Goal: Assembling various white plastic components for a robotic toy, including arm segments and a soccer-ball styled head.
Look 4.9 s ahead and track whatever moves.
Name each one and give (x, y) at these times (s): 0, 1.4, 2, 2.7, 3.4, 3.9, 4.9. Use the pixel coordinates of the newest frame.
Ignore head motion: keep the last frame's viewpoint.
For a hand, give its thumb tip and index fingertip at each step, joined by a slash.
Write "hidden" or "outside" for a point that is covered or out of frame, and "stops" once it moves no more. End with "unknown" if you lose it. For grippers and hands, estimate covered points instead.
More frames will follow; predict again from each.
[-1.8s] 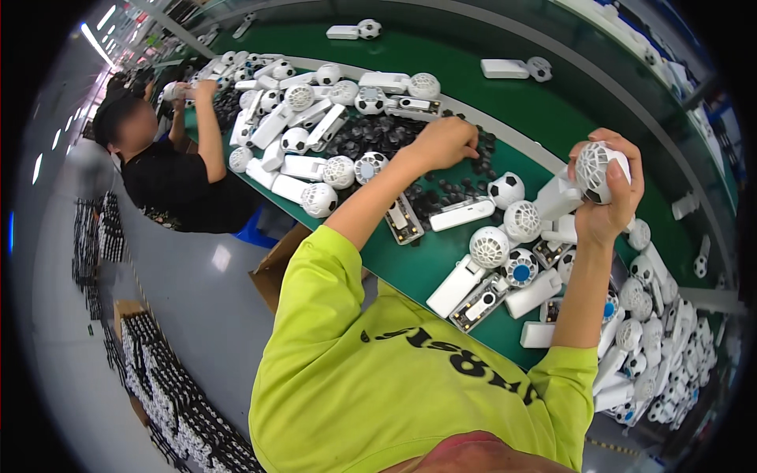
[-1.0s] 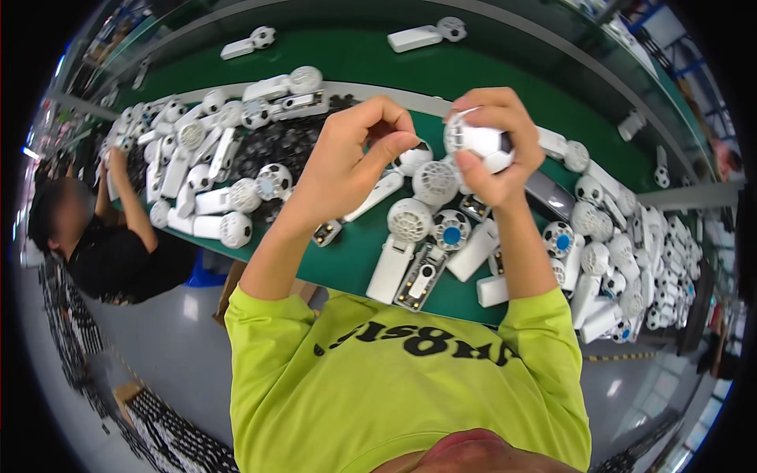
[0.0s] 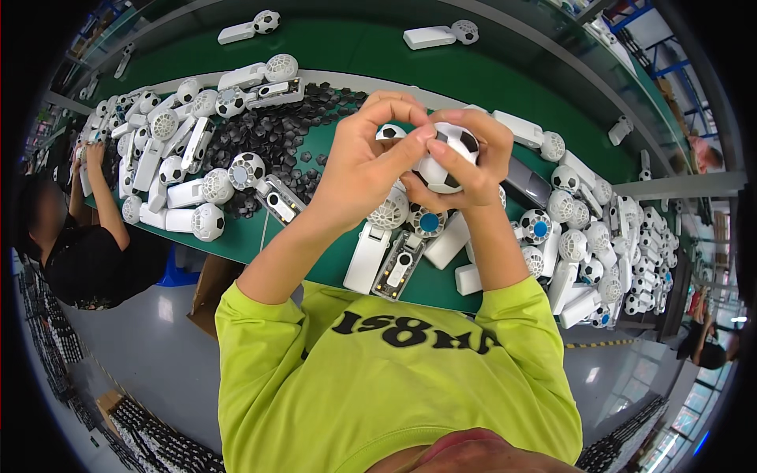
white soccer-ball fan with handle: (447, 157) (472, 151) (458, 143) (435, 101) (429, 105) (443, 112) (458, 110)
black pentagon piece: hidden hidden hidden hidden (353, 124) (368, 129) (409, 143)
left hand: (427, 136)/(428, 122) (415, 175)/(415, 161) (406, 143)/(434, 132) (315, 124)/(323, 109) (338, 128)/(337, 117) (397, 150)/(408, 145) (408, 159)/(405, 145)
right hand: (408, 164)/(434, 139) (390, 180)/(428, 178) (397, 177)/(418, 161) (433, 101)/(411, 91) (431, 109)/(401, 101) (417, 120)/(390, 111) (416, 125)/(412, 94)

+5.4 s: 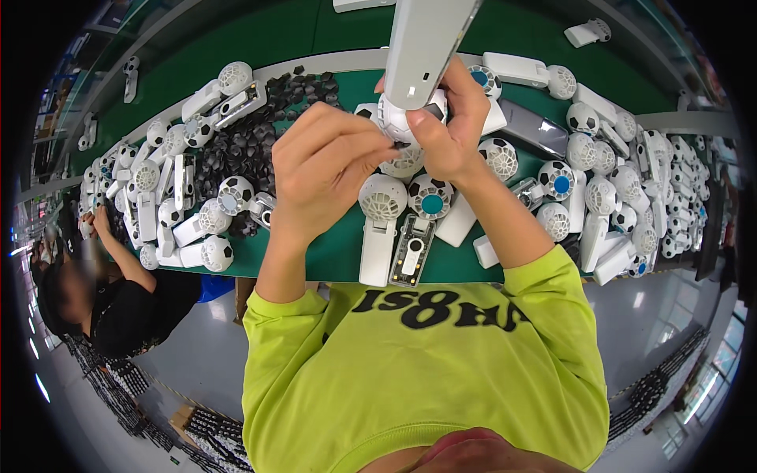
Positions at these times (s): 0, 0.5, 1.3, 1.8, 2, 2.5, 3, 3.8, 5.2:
white soccer-ball fan with handle: (414, 85) (426, 79) (541, 3) (497, 34) stops
white soccer-ball fan with handle: (367, 118) (367, 118) (349, 155) (339, 144) (316, 142) (399, 74) (397, 88) (383, 110) (360, 122)
black pentagon piece: hidden hidden hidden hidden hidden hidden (337, 135) (351, 154) hidden
left hand: (392, 147)/(383, 145) (402, 144)/(390, 146) (342, 182)/(330, 153) (333, 176)/(319, 159) (291, 153)/(269, 139) (304, 163)/(298, 151) (341, 144)/(340, 129) (355, 163)/(331, 169) (383, 182)/(358, 149)
right hand: (414, 110)/(401, 64) (423, 117)/(413, 65) (524, 3)/outside (377, 109)/(355, 48) (354, 152)/(313, 106) (401, 74)/(379, 57) (390, 102)/(372, 84) (369, 126)/(363, 106) (358, 150)/(363, 96)

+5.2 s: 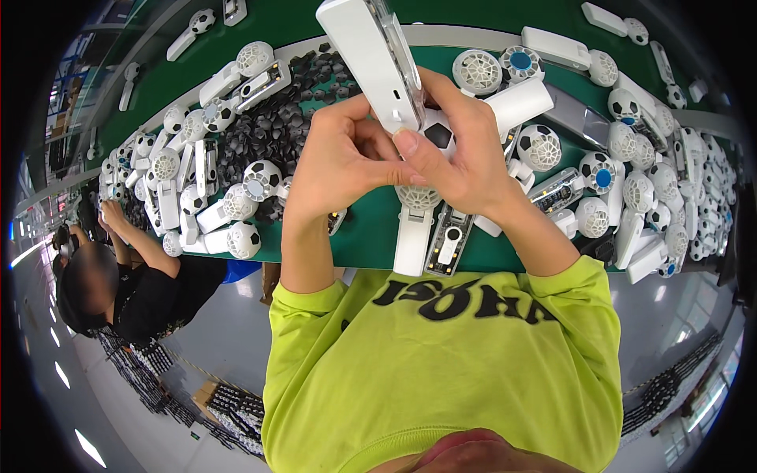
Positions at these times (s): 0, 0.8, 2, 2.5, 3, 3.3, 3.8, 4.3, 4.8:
white soccer-ball fan with handle: (400, 104) (434, 90) (452, 77) (433, 91) (462, 65) (463, 72) (441, 80) (448, 85) (537, 52)
black pentagon piece: hidden hidden hidden hidden hidden (386, 127) (421, 109) (439, 107) hidden
left hand: (424, 169)/(397, 132) (331, 112)/(326, 109) (440, 151)/(422, 118) (351, 68)/(333, 41) (354, 132)/(340, 132) (399, 138)/(376, 130) (425, 117)/(390, 70) (446, 111)/(417, 63) (349, 115)/(341, 107)
right hand: (399, 136)/(402, 74) (425, 137)/(407, 71) (446, 90)/(434, 53) (440, 76)/(410, 2) (459, 112)/(445, 33) (447, 133)/(426, 53) (421, 155)/(423, 48) (426, 151)/(435, 55) (566, 29)/(544, 4)

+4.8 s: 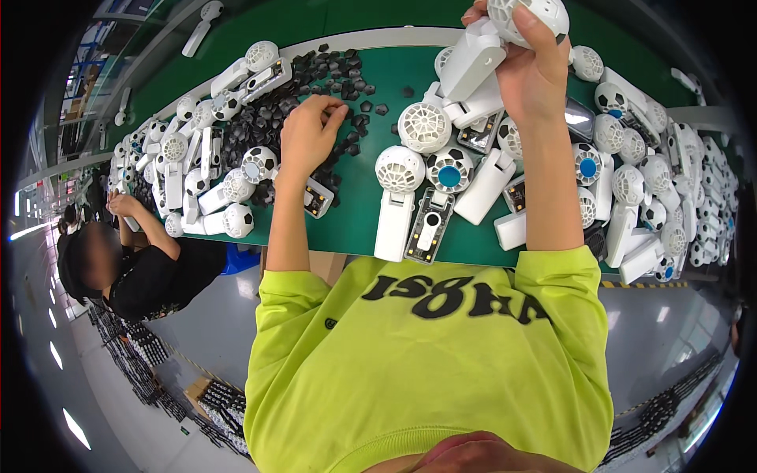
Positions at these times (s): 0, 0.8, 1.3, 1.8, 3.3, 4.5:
white soccer-ball fan with handle: (497, 38) (446, 109) (442, 106) (448, 83) (477, 68) (663, 36)
left hand: (343, 111)/(337, 104) (402, 81)/(418, 57) (409, 99)/(414, 73) (382, 57)/(388, 29) (474, 90)/(450, 60) (345, 112)/(339, 88)
right hand: (518, 11)/outside (444, 34)/(381, 58) (407, 76)/(382, 63) (447, 49)/(407, 27) (483, 28)/(468, 7) outside

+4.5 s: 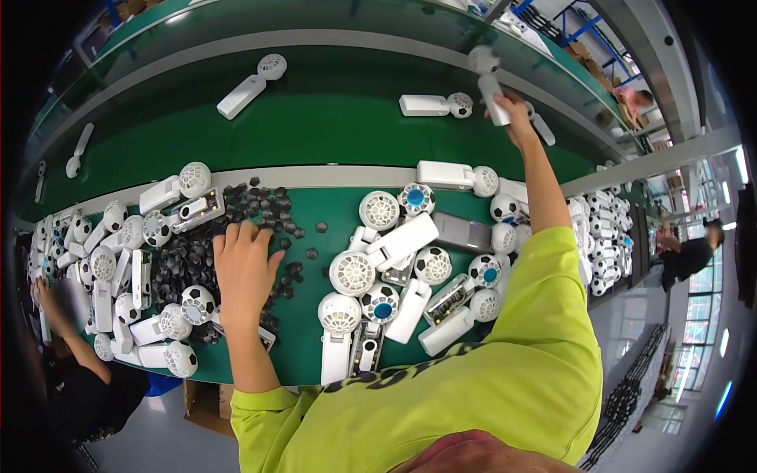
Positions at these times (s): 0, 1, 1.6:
white soccer-ball fan with handle: (488, 85) (374, 199) (358, 259)
black pentagon piece: hidden (280, 245) (341, 268)
left hand: (278, 251)/(274, 228) (278, 254)/(271, 247) (336, 273)/(320, 271)
right hand: (493, 99)/(487, 94) (417, 119)/(377, 128) (345, 254)/(354, 187)

